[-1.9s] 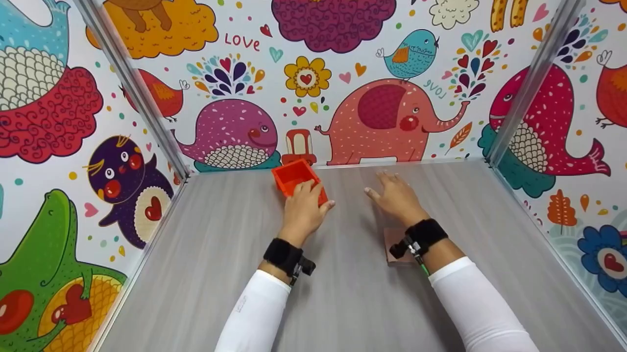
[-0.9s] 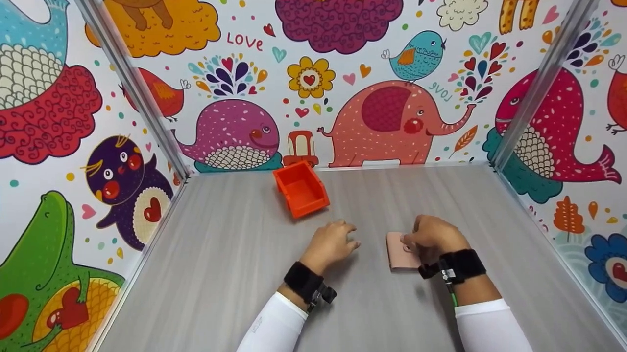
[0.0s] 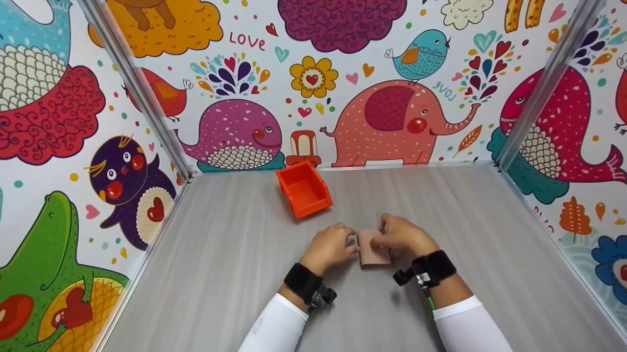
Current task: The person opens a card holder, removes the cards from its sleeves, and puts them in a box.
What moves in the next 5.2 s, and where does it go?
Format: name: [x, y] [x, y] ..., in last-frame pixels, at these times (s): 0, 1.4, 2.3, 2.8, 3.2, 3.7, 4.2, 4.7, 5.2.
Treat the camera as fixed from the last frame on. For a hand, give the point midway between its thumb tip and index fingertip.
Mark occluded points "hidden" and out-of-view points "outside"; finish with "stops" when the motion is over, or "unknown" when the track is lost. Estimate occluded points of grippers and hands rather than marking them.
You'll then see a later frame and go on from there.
pink card holder with clear sleeves: [373, 247] [357, 244] [355, 244] [354, 244] [354, 246] [359, 246] [360, 249] stops
left hand: [356, 246] [348, 254] [348, 246] [351, 245] [349, 239] [336, 239] [336, 250] [343, 246] [344, 255]
right hand: [377, 243] [366, 246] [361, 234] [359, 232] [358, 232] [376, 233] [382, 241] [366, 242] [367, 244]

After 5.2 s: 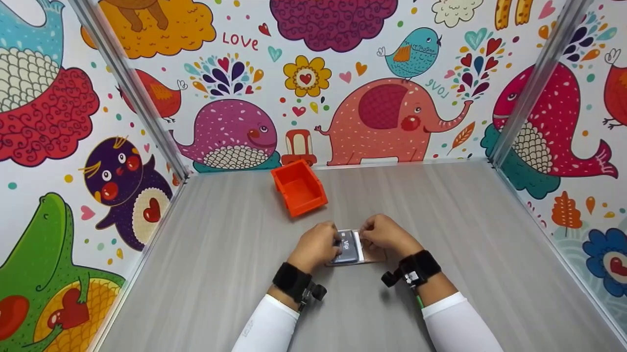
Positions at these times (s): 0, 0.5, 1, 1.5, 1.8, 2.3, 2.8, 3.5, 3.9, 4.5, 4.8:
black VIP card: [346, 246] [347, 246] [349, 244] [349, 243] [350, 243] [351, 242] [356, 238] [357, 218] [349, 216] stops
left hand: [340, 252] [337, 254] [339, 253] [339, 253] [340, 252] [340, 253] [340, 253] [339, 241] [337, 218] stops
right hand: [362, 241] [360, 240] [355, 241] [354, 240] [354, 239] [358, 238] [361, 237] [363, 218] [355, 219] stops

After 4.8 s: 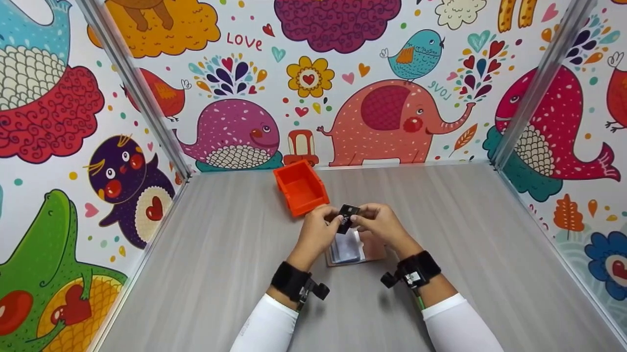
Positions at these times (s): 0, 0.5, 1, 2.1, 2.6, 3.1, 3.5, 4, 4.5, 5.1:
black VIP card: [347, 218] [331, 210] hidden hidden hidden [303, 199] stops
left hand: [342, 220] [329, 214] [310, 207] [311, 205] [313, 209] [336, 230] [344, 254] [339, 254] stops
right hand: [353, 222] [362, 239] [367, 250] stops

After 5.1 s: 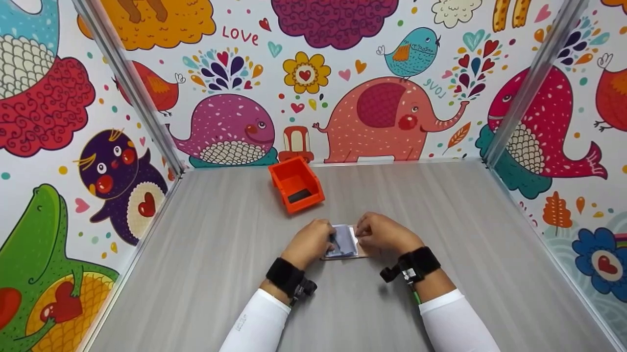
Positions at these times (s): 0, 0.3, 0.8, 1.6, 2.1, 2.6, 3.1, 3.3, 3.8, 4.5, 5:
right hand: [359, 246] [358, 240] [346, 241] [355, 234] [365, 229] [366, 233] [353, 234] stops

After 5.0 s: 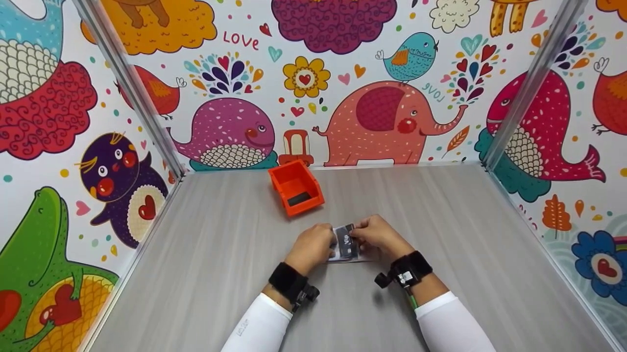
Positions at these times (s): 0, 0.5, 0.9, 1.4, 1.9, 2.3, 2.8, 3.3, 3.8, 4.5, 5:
black VIP card: [347, 241] [359, 232] [351, 220] [346, 219] [344, 220] [344, 220] [337, 216] [328, 211] [314, 195] [313, 195] [307, 196]
left hand: [332, 257] [333, 256] [332, 256] [331, 228] [337, 219] [339, 221] [332, 218] [324, 212] [308, 203] [305, 200] [307, 205]
right hand: [350, 240] [362, 229] [357, 220] [354, 220] [349, 221] [348, 223] [353, 237] [360, 247] stops

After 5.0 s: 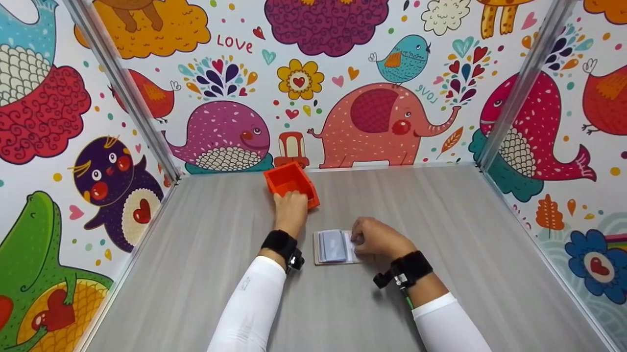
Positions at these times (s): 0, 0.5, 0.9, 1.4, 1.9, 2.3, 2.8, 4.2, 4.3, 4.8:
left hand: [302, 207] [302, 211] [320, 221] [332, 246] [327, 248] stops
right hand: [355, 252] [354, 251] [354, 251] [355, 251] [355, 252] [356, 252] [355, 252] [336, 252] [337, 251] [350, 235]

